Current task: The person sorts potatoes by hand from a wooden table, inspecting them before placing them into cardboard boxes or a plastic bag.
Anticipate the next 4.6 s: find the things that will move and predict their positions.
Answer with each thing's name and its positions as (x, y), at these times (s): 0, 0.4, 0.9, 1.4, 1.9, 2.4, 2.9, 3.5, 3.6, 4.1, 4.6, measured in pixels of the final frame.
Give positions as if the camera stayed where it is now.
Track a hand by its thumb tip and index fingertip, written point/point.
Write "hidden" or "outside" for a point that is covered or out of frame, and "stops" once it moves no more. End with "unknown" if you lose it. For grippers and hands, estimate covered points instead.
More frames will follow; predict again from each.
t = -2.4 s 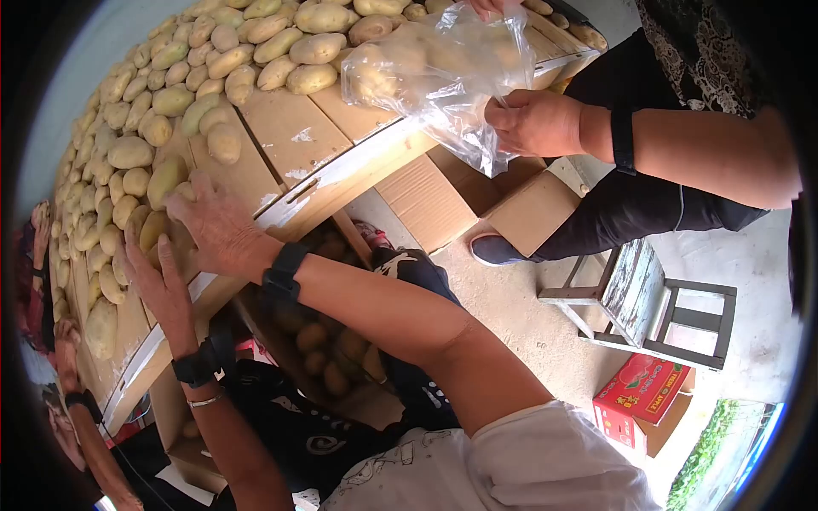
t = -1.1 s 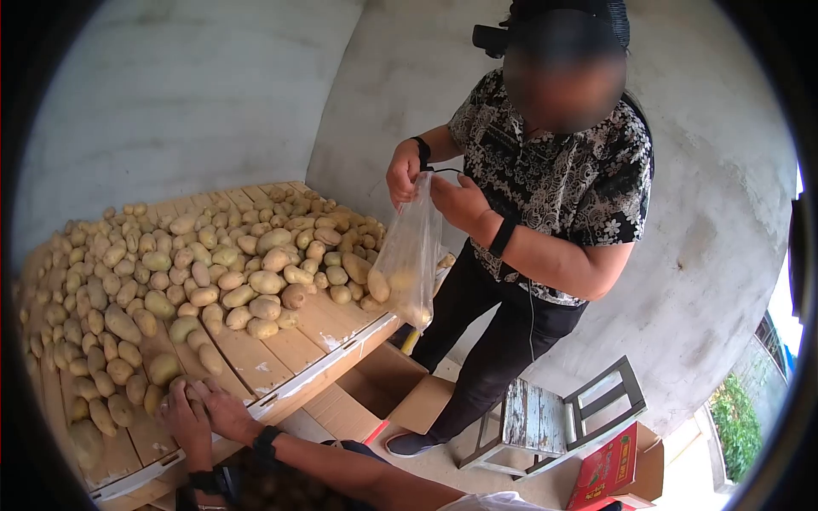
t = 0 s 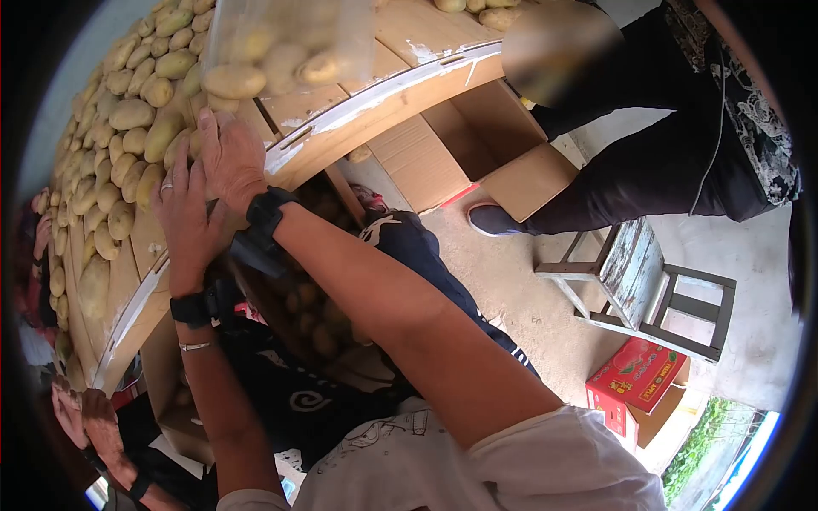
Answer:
large potato with dark blemish: hidden hidden hidden hidden hidden hidden (382, 174) (244, 271) (230, 272) (192, 235) (192, 233)
left hand: (227, 194)/(204, 153) (218, 177)/(196, 136) (215, 186)/(179, 137) (196, 204)/(145, 169) (199, 203)/(147, 174) (187, 220)/(139, 194) (135, 243)/(98, 225) (214, 332)/(236, 224) (209, 336)/(220, 230) (218, 280)/(152, 200) (213, 267)/(140, 198)
right hand: (205, 117)/(213, 131) (185, 144)/(200, 119) (332, 203)/(339, 204) (360, 172)/(359, 166) (384, 205)/(378, 205) (382, 194)/(382, 193) (376, 186)/(379, 161) (269, 325)/(252, 177) (256, 317)/(232, 187) (201, 291)/(205, 164) (209, 287)/(187, 178)

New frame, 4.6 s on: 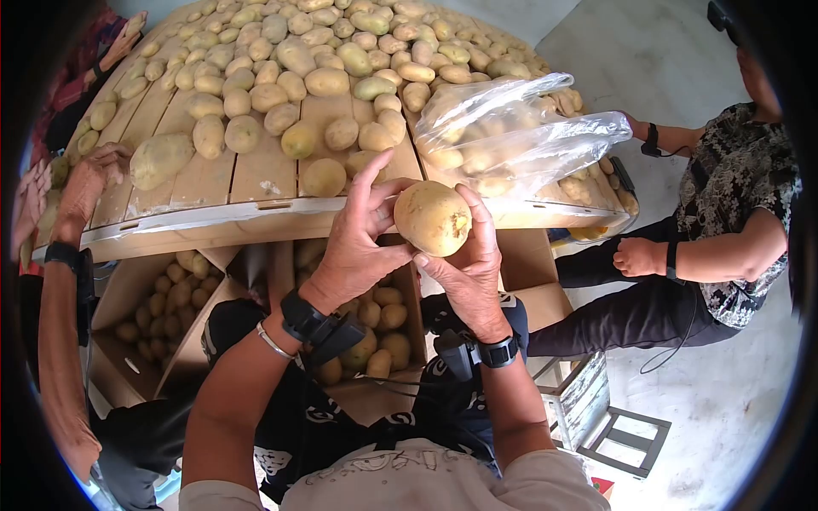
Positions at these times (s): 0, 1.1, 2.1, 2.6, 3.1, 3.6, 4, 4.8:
large potato with dark blemish: (432, 217) (395, 217) (565, 46) (533, 141) (499, 239) (537, 190) hidden hidden
clear plastic bag of potatoes: (505, 138) (505, 138) (505, 138) (505, 138) (502, 144) (480, 140) (479, 126) (585, 187)
left hand: (425, 249)/(388, 154) (359, 180)/(422, 202) (423, 214)/(424, 233) (406, 203)/(414, 214) (514, 141)/(509, 119) (467, 126)/(505, 73) (470, 106)/(491, 42) (655, 84)/(644, 63)
right hand: (414, 260)/(455, 185) (419, 266)/(452, 202) (559, 48)/(560, 50) (545, 130)/(518, 128) (490, 268)/(492, 217) (552, 178)/(524, 179) (524, 134)/(548, 113) (715, 218)/(701, 220)

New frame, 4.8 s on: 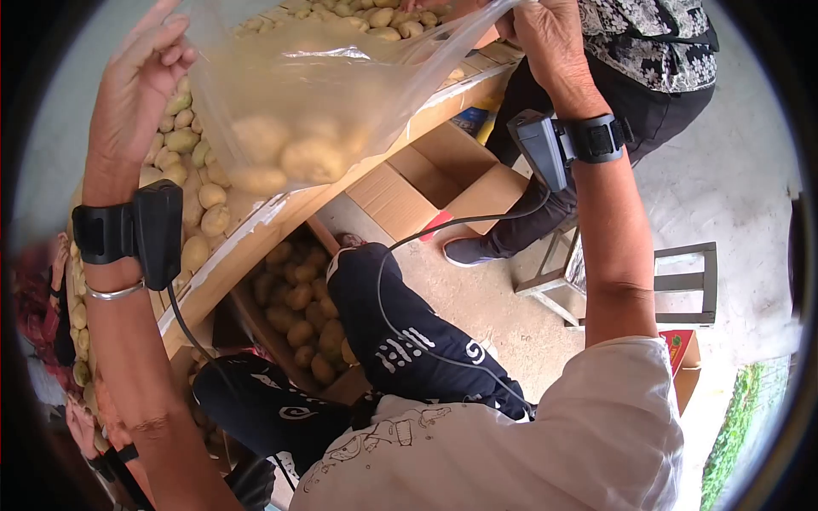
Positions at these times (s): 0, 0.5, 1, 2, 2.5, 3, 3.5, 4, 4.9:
clear plastic bag of potatoes: (313, 109) (531, 311) (484, 315) hidden hidden hidden hidden hidden hidden
round tan potato: (201, 251) (201, 251) (201, 251) (201, 251) (201, 251) (192, 254) (192, 254) (187, 260) hidden
left hand: (177, 31)/outside (494, 270)/(482, 243) (479, 283)/(471, 267) (153, 278)/(147, 269) (191, 252)/(169, 233) (202, 258)/(181, 235) (202, 261)/(182, 243) (187, 272)/(174, 243) (178, 253)/(160, 227)
right hand: outside (566, 257)/(558, 264) (543, 325)/(536, 322) (127, 22)/(134, 21) (214, 233)/(200, 191) (211, 239)/(206, 213) (208, 244)/(208, 215) (206, 227)/(206, 205) (200, 239)/(193, 213)

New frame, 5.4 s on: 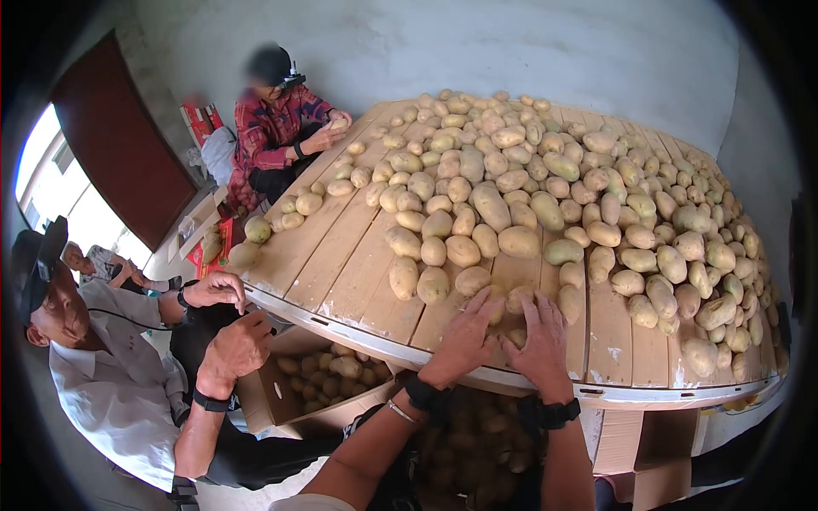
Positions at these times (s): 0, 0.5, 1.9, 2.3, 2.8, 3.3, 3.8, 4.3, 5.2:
rough oval potato: (515, 337) (513, 341) (532, 333) (516, 334) (539, 334) (534, 334) (531, 336) (524, 350) (523, 351)
left hand: (489, 337)/(500, 299) (491, 349)/(506, 324) (511, 321)/(509, 292) (500, 332)/(504, 303) (511, 338)/(506, 303) (514, 347)/(512, 315) (516, 350)/(512, 319) (508, 362)/(514, 324) (510, 364)/(522, 334)
right hand: (504, 340)/(523, 298) (502, 339)/(525, 305) (531, 344)/(545, 321) (511, 339)/(519, 319) (560, 342)/(575, 317) (532, 344)/(553, 315) (526, 350)/(544, 320) (513, 363)/(527, 332) (512, 360)/(531, 335)

